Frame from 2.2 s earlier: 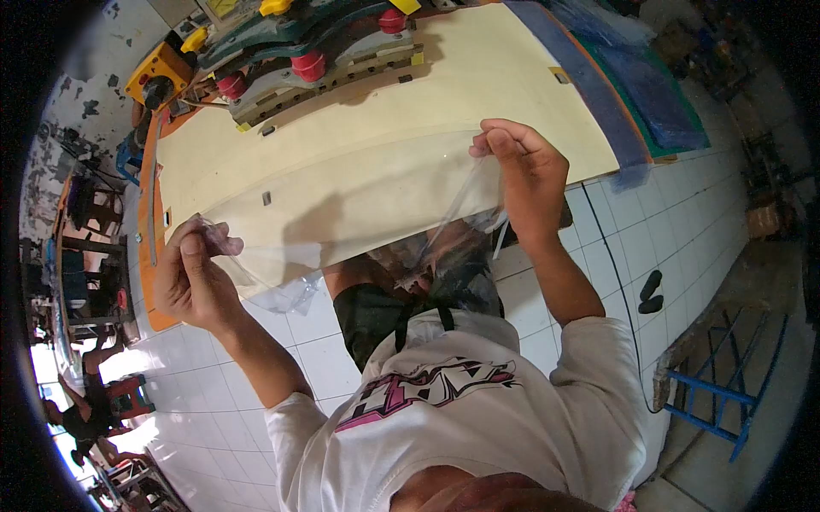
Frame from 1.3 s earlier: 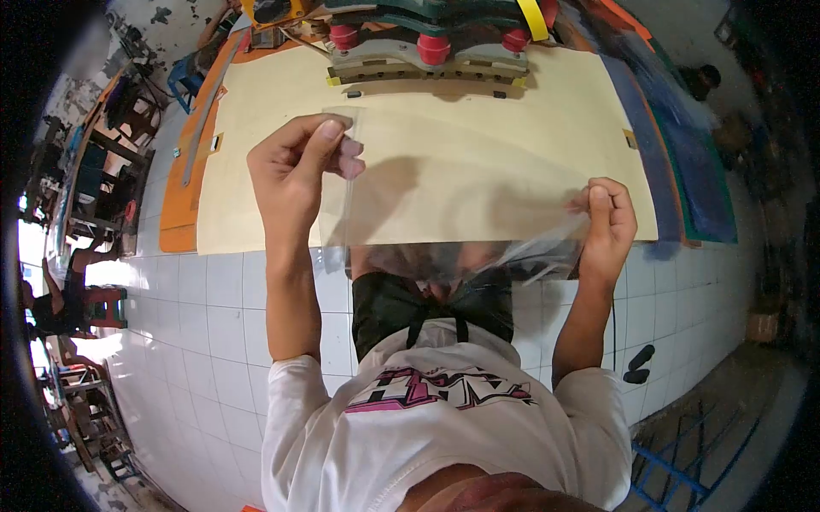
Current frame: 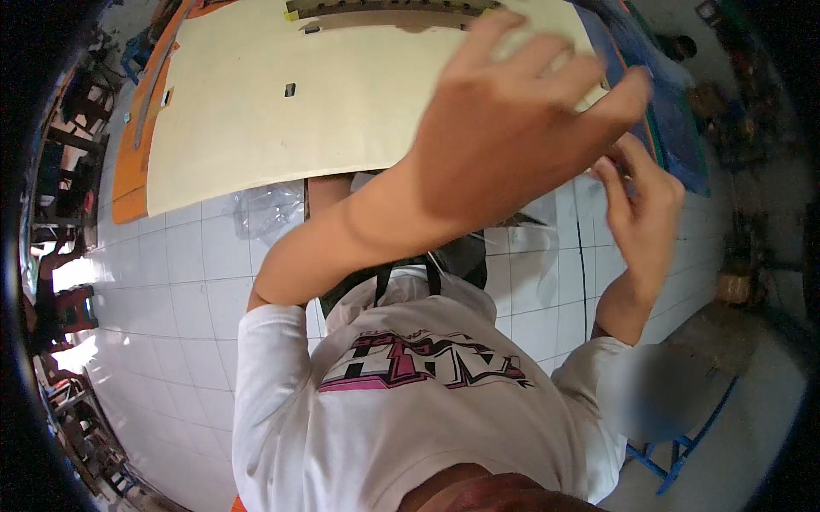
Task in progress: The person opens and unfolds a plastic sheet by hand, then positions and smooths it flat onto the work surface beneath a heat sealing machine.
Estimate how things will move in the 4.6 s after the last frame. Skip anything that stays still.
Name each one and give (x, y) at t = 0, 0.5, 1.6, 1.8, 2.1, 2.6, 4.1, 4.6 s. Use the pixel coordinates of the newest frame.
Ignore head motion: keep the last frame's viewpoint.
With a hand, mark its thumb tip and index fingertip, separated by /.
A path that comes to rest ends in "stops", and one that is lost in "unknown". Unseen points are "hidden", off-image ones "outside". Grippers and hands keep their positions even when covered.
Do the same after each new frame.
clear folded plastic sheet: (545, 215) (580, 240) (557, 217) (538, 210) (512, 209) (537, 259) (539, 235) (526, 193)
left hand: (577, 142)/(610, 109) (453, 203)/(464, 188) (435, 122)/(441, 107) (488, 152)/(493, 148) (493, 167)/(484, 147) (526, 175)/(525, 174) (562, 160)/(591, 156) (535, 97)/(548, 100)
right hand: (601, 154)/(601, 124) (758, 243)/(750, 226) (737, 240)/(727, 231) (619, 265)/(611, 233) (525, 269)/(528, 226) (522, 248)/(601, 191) (601, 221)/(604, 202) (603, 125)/(597, 123)

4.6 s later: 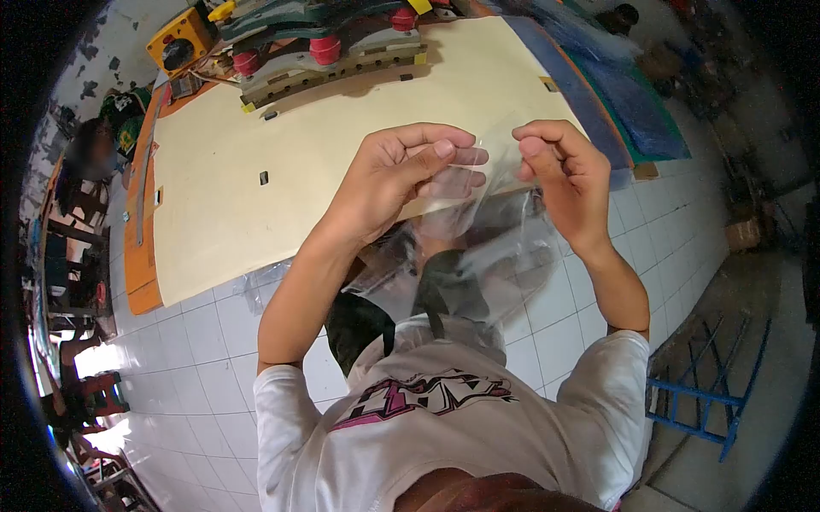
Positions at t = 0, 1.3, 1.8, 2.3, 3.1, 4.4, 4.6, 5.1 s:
clear folded plastic sheet: (468, 230) (451, 244) (449, 243) (450, 248) (443, 253) (439, 235) (411, 222) (386, 276)
left hand: (449, 142)/(467, 137) (438, 140)/(463, 135) (434, 144)/(456, 134) (437, 146)/(457, 138) (428, 158)/(446, 142) (382, 150)/(392, 108) (313, 139)/(327, 86) (183, 166)/(178, 95)
right hand: (523, 142)/(520, 141) (472, 146)/(476, 139) (462, 154)/(463, 139) (461, 154)/(465, 139) (449, 162)/(452, 147) (462, 177)/(459, 137) (503, 200)/(504, 179) (549, 248)/(543, 231)

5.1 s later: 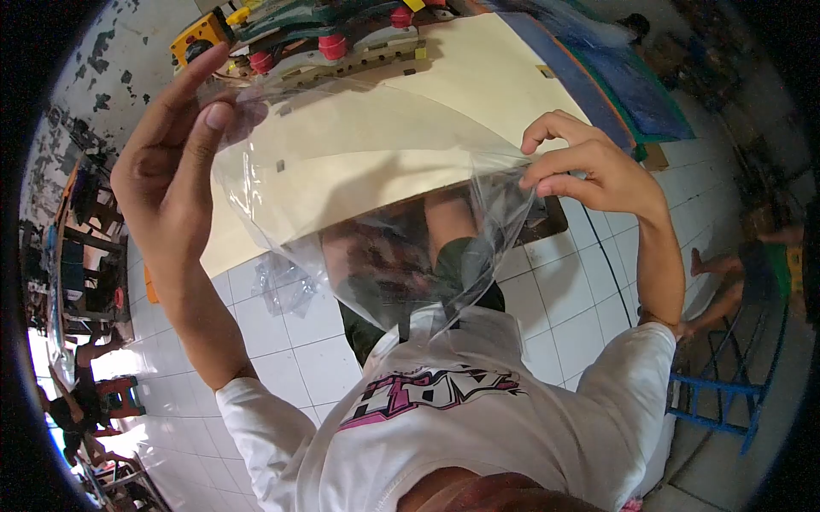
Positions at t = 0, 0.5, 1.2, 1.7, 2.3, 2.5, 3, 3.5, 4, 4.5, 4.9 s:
clear folded plastic sheet: (384, 205) (403, 246) (403, 197) (406, 176) (399, 158) (399, 154) (397, 152) (399, 152) (395, 157) (383, 158) (391, 163)
left hand: (219, 107)/(218, 59) (235, 158)/(236, 119) (257, 129)/(262, 107) (273, 109)/(279, 90) (283, 96)/(288, 83) (284, 90)/(288, 79) (282, 86)/(286, 74) (286, 82)/(289, 74) (285, 87)/(292, 81) (289, 87)/(298, 75) (291, 90)/(298, 78)
right hand: (543, 195)/(536, 180) (548, 206)/(549, 191) (529, 152)/(527, 143) (523, 135)/(522, 127) (512, 126)/(504, 115) (507, 119)/(499, 101) (504, 117)/(498, 108) (506, 124)/(496, 107) (502, 122)/(497, 119) (502, 116)/(500, 111) (502, 119)/(504, 115)

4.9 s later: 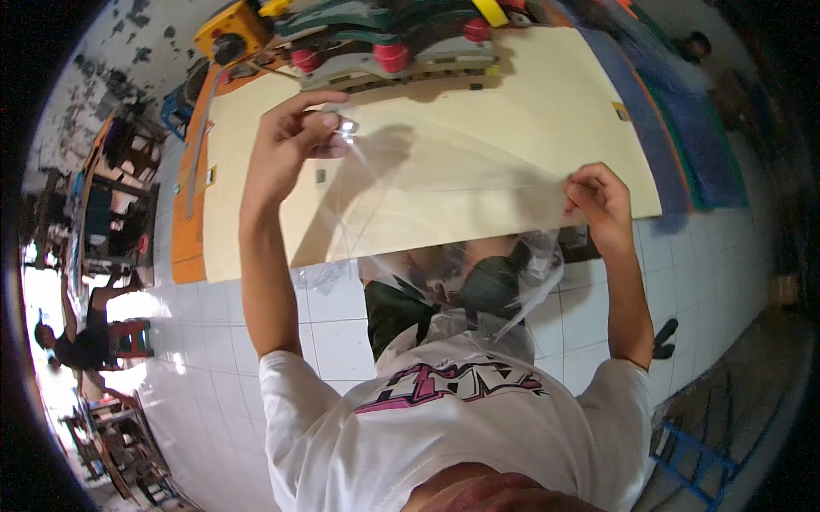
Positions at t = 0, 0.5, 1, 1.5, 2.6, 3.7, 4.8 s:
clear folded plastic sheet: (442, 224) (453, 224) (503, 222) (512, 231) (637, 311) (509, 242) (383, 196)
left hand: (336, 118)/(345, 99) (335, 118)/(343, 100) (443, 94)/(465, 67) (425, 174)/(413, 136) (563, 452)/(610, 431) (497, 74)/(503, 78) (224, 193)/(219, 185)
right hand: (571, 187)/(573, 181) (570, 186)/(572, 181) (549, 161)/(526, 128) (586, 157)/(592, 162) (781, 174)/(773, 163) (595, 199)/(582, 162) (509, 140)/(517, 143)

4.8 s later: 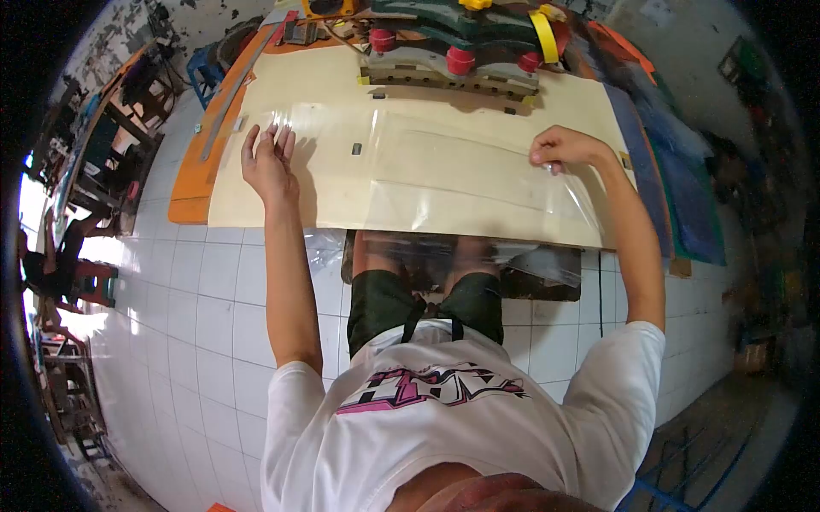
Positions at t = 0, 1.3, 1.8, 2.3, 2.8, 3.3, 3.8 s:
clear folded plastic sheet: (416, 179) (468, 189) (456, 179) (453, 178) (456, 182) (537, 170) (616, 170)
left hand: (264, 133)/(259, 126) (483, 196)/(478, 175) (488, 197)/(475, 175) (480, 200)/(478, 193) (478, 193)/(483, 181) (615, 252)/(612, 237) (582, 300)/(610, 278)
right hand: (533, 160)/(538, 165) (588, 157)/(583, 141) (504, 153)/(504, 131) (506, 133)/(513, 139) (503, 144)/(509, 146) (594, 177)/(592, 178) (677, 194)/(672, 199)

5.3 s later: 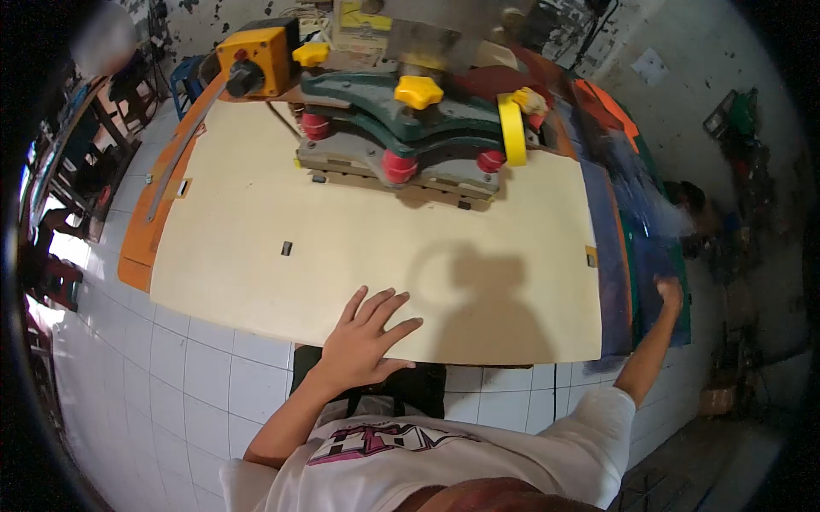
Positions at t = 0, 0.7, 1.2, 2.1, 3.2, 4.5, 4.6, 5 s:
clear flat plastic sheet: hidden (657, 285) (657, 285) (658, 289) (664, 285) (406, 349) (393, 365) (374, 376)
left hand: (415, 365)/(417, 321) (407, 366)/(412, 324) (407, 365)/(411, 324) (406, 366)/(412, 326) (403, 367)/(411, 326) (261, 336)/(291, 315) (252, 341)/(287, 322) (241, 342)/(277, 328)
right hand: (658, 274)/(668, 282) (650, 322)/(656, 320) (651, 328)/(655, 325) (656, 330)/(654, 330) (703, 282)/(700, 281) (514, 370)/(540, 338) (487, 379)/(515, 347) (444, 392)/(479, 354)

